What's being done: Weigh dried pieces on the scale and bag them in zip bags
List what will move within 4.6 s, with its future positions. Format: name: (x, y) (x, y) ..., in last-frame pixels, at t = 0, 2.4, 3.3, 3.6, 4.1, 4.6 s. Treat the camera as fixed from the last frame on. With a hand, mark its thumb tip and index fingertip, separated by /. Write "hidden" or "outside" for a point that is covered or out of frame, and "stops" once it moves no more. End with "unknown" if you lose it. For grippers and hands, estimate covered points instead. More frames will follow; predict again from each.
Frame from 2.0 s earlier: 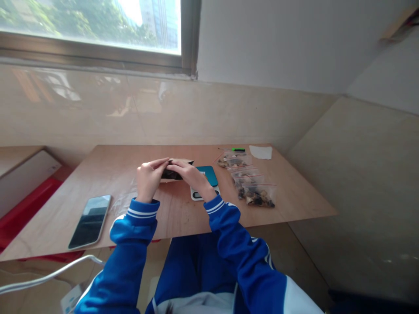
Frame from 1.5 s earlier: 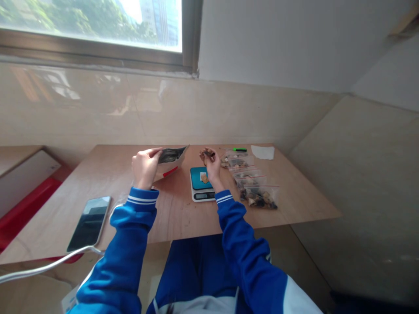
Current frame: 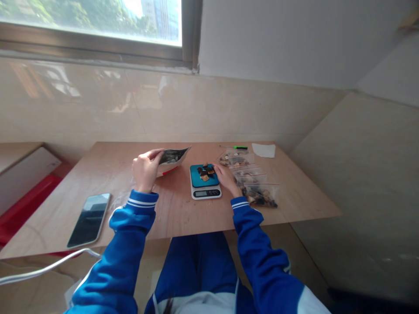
brown kraft paper pouch: (169, 160) (173, 174) (170, 165) (163, 163) stops
tan dried strip: hidden hidden (197, 155) (203, 164) (198, 173) (195, 176)
left hand: (163, 152)/(164, 151) (169, 178)/(170, 172) (165, 160)/(165, 158) (159, 162)/(158, 159) (160, 164)/(159, 161) (161, 166)/(161, 163)
right hand: (214, 167)/(210, 164) (169, 184)/(165, 187) (198, 160)/(197, 158) (203, 166)/(202, 166) (199, 172)/(196, 171) (217, 178)/(213, 176)

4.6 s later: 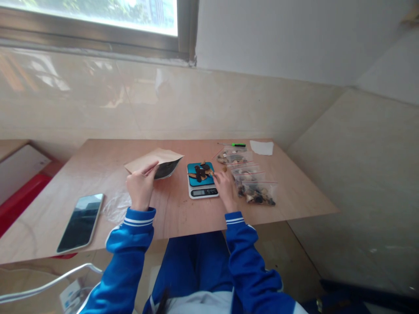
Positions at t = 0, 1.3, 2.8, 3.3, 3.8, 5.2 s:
empty clear zip bag: (117, 206) (117, 206) (117, 206) (117, 206) (117, 206) (143, 200)
small curled dried piece: (224, 169) (205, 162) hidden hidden hidden hidden
left hand: (157, 165)/(156, 162) (155, 171)/(156, 168) (156, 179)/(158, 174) (153, 177)/(154, 171) (151, 175)/(152, 171) (143, 205)/(146, 202)
right hand: (215, 176)/(211, 175) (209, 164)/(205, 162) unknown

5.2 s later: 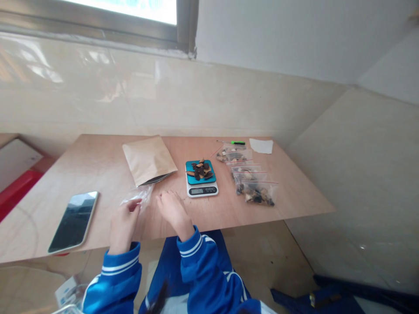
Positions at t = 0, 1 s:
empty clear zip bag: (139, 199) (155, 195)
left hand: (140, 203)/(143, 200) (142, 194)/(142, 199)
right hand: (158, 197)/(159, 200) (197, 179)/(197, 165)

